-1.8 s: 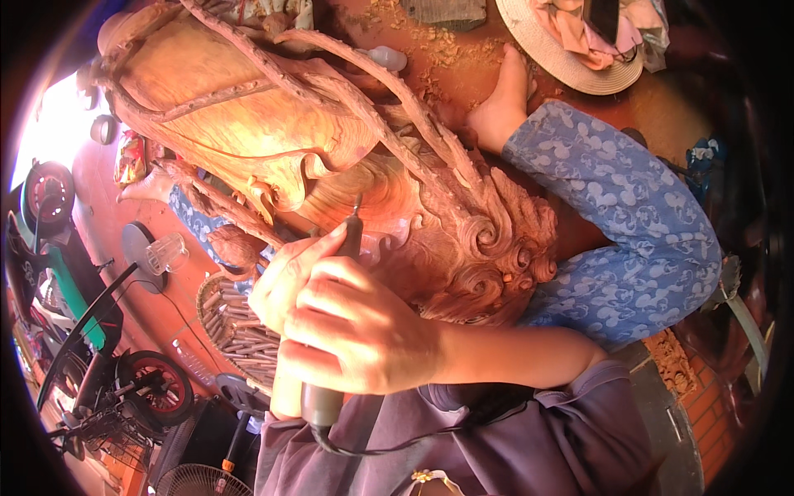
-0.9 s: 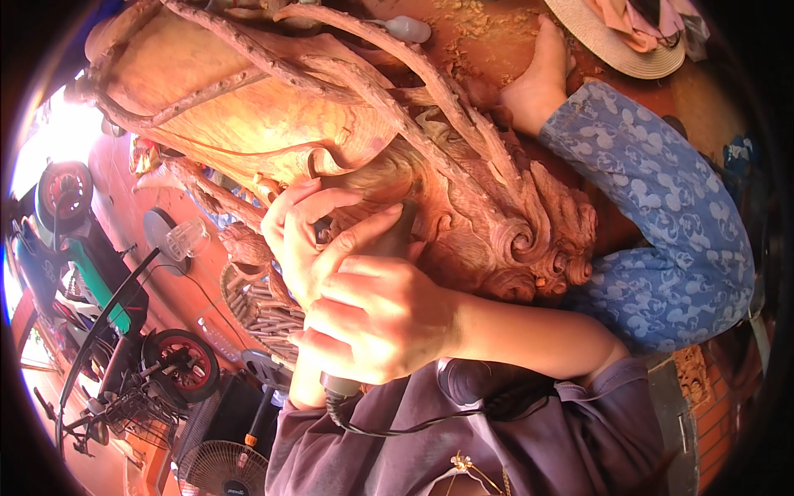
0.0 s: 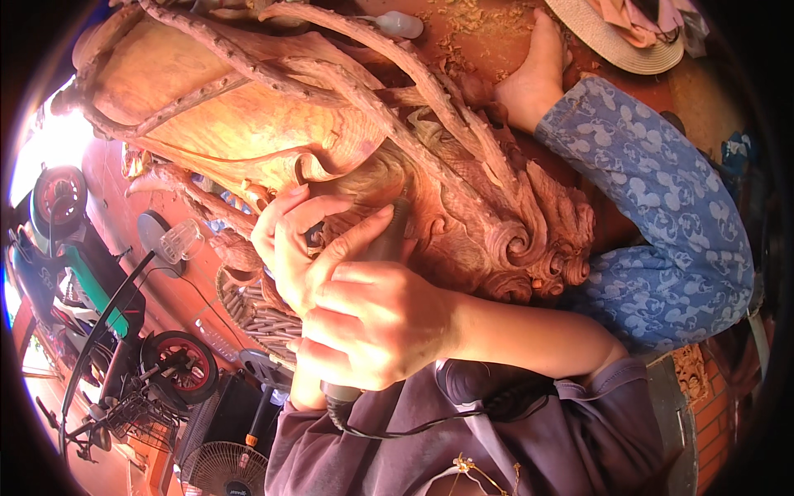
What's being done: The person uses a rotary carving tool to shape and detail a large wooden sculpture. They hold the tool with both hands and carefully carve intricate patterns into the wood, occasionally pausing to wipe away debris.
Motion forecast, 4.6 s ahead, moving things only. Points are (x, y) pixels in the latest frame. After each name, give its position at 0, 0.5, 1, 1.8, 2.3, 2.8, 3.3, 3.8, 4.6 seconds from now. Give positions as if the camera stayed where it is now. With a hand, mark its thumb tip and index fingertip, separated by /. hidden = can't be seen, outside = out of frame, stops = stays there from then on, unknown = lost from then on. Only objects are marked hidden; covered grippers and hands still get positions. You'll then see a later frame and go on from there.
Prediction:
dark corded rotary carving tool: (370, 295) (367, 297) (366, 346) (491, 303) (494, 282) (488, 290) (494, 278) (501, 270) (502, 256)
left hand: (378, 263)/(377, 212) (377, 270)/(375, 218) (355, 285)/(323, 255) (461, 286)/(458, 238) (470, 273)/(463, 214) (460, 284)/(454, 230) (467, 274)/(457, 212) (469, 270)/(456, 212) (472, 263)/(457, 201)
right hand: (328, 355)/(324, 341) (324, 357)/(318, 344) (350, 401)/(357, 389) (479, 307)/(469, 282) (480, 294)/(468, 257) (474, 302)/(466, 271) (475, 289)/(465, 248) (486, 290)/(481, 242) (488, 284)/(487, 224)

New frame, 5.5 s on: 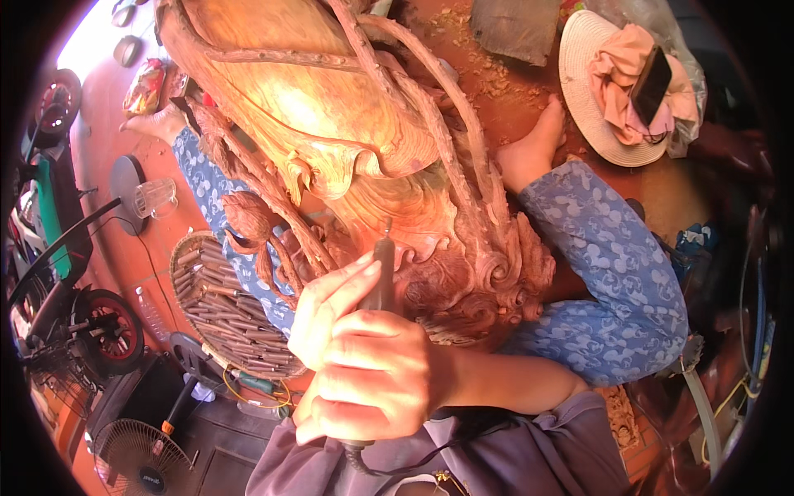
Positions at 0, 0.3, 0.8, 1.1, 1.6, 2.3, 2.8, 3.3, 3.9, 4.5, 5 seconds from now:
dark corded rotary carving tool: (371, 335) (381, 312) (400, 309) (398, 309) (391, 314) (373, 317) (382, 351) (345, 388) (344, 397) (320, 354) (367, 375)
left hand: (393, 289)/(366, 262) (411, 251)/(379, 247) (412, 267)/(394, 258) (408, 263)/(384, 257) (417, 265)/(394, 261) (401, 270)/(370, 265) (417, 301)/(374, 303) (371, 348)/(329, 366) (378, 347)/(328, 364) (370, 339)/(327, 315) (429, 354)/(385, 333)
right hand: (320, 409)/(338, 397) (326, 388)/(358, 375) (358, 376)/(383, 362) (355, 377)/(379, 363) (343, 389)/(362, 376) (325, 394)/(348, 389) (347, 418)/(355, 407) (333, 442)/(332, 436) (327, 446)/(330, 442) (295, 383)/(300, 374) (333, 414)/(336, 406)

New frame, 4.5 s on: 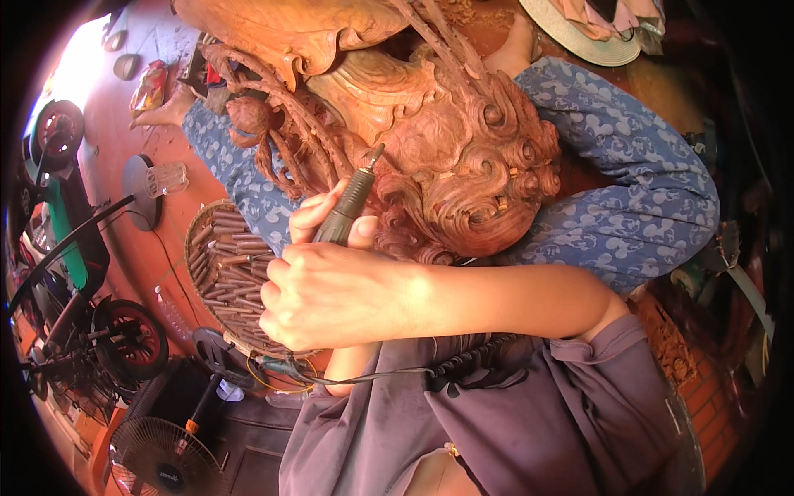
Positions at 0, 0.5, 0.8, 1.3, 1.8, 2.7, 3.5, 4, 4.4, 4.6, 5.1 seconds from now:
dark corded rotary carving tool: (323, 254) (376, 263) (338, 242) (263, 280) (357, 314) (277, 302) (294, 120) (347, 151) (310, 118) (320, 124) (321, 177)
left hand: (374, 218)/(326, 201) (445, 231)/(389, 203) (392, 208)/(331, 189) (251, 223)/(224, 238) (360, 235)/(325, 263) (301, 225)/(262, 236) (294, 109)/(311, 86) (364, 124)/(349, 104) (354, 121)/(333, 91) (372, 123)/(346, 90) (375, 163)/(320, 135)
right hand: (299, 304)/(304, 291) (340, 327)/(343, 311) (319, 323)/(311, 302) (518, 259)/(518, 243) (611, 279)/(617, 279) (640, 268)/(641, 278) (220, 171)/(214, 136) (281, 207)/(297, 191) (229, 170)/(251, 160) (248, 181)/(271, 170) (265, 260)/(278, 232)

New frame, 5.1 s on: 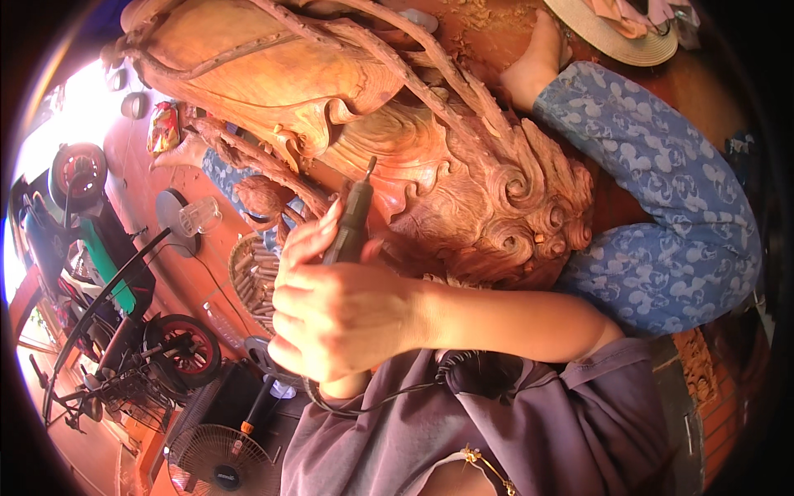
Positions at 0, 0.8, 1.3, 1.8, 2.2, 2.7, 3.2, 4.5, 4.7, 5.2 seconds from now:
dark corded rotary carving tool: (337, 267) (288, 374) (421, 388) (430, 336) (377, 334) (392, 384) (609, 485) hidden hidden hidden
left hand: (389, 243)/(329, 223) (259, 311)/(241, 339) (397, 325)/(384, 348) (418, 293)/(409, 300) (355, 284)/(345, 299) (360, 347)/(361, 372) (605, 487)/outside (299, 241)/(279, 236) (297, 242)/(283, 238) (308, 259)/(284, 247)
right hand: (299, 346)/(307, 323) (719, 305)/(722, 312) (571, 370)/(586, 396) (683, 322)/(692, 327) (629, 298)/(642, 305) (630, 290)/(643, 300) outside/(623, 469) (513, 45)/(530, 44) stops

